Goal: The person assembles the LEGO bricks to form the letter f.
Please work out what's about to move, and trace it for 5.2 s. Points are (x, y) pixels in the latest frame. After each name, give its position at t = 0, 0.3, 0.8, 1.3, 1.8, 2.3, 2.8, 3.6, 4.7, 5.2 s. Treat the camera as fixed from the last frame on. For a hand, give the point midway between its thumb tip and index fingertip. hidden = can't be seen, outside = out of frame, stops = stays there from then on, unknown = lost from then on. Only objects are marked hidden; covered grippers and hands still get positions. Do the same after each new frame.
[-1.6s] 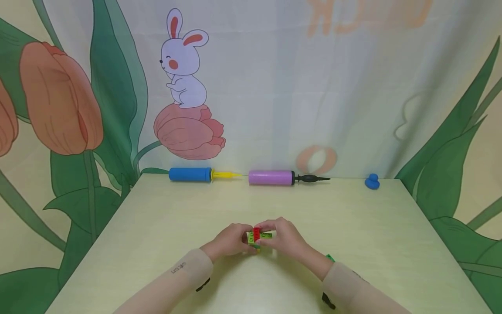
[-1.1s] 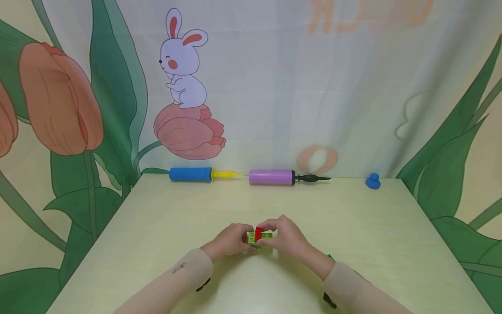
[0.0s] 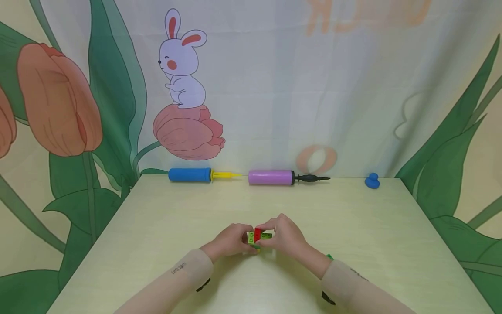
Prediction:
green LEGO brick: (329, 257) (329, 257) (329, 257) (329, 257) (329, 257) (329, 257) (331, 264) (319, 246) (274, 235) (266, 233)
right hand: (256, 230) (256, 231) (256, 232) (256, 230) (273, 226) (310, 244) (322, 254) (311, 241) (270, 228) (262, 227)

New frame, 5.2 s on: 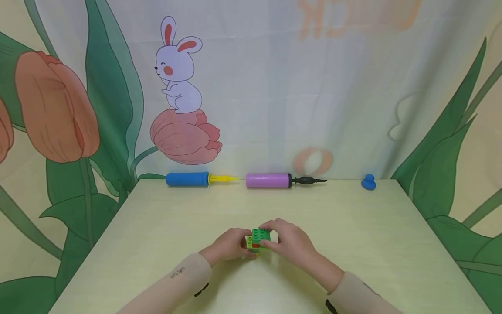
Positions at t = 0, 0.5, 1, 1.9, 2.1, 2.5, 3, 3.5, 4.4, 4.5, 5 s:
lime, teal and yellow LEGO stack: (256, 247) (256, 247) (256, 247) (256, 247) (256, 247) (256, 247) (258, 242) (263, 236) (266, 233) (265, 233) (265, 238)
red LEGO brick: (256, 245) (256, 245) (256, 245) (256, 245) (256, 245) (256, 246) (258, 237) (263, 227) (266, 222) (265, 221) (264, 228)
green LEGO brick: (261, 235) (261, 235) (261, 236) (261, 236) (261, 235) (261, 235) (264, 228) (270, 219) (271, 216) (270, 216) (270, 223)
right hand: (259, 230) (259, 230) (259, 230) (259, 231) (259, 231) (262, 229) (268, 223) (273, 216) (275, 214) (274, 214) (273, 220)

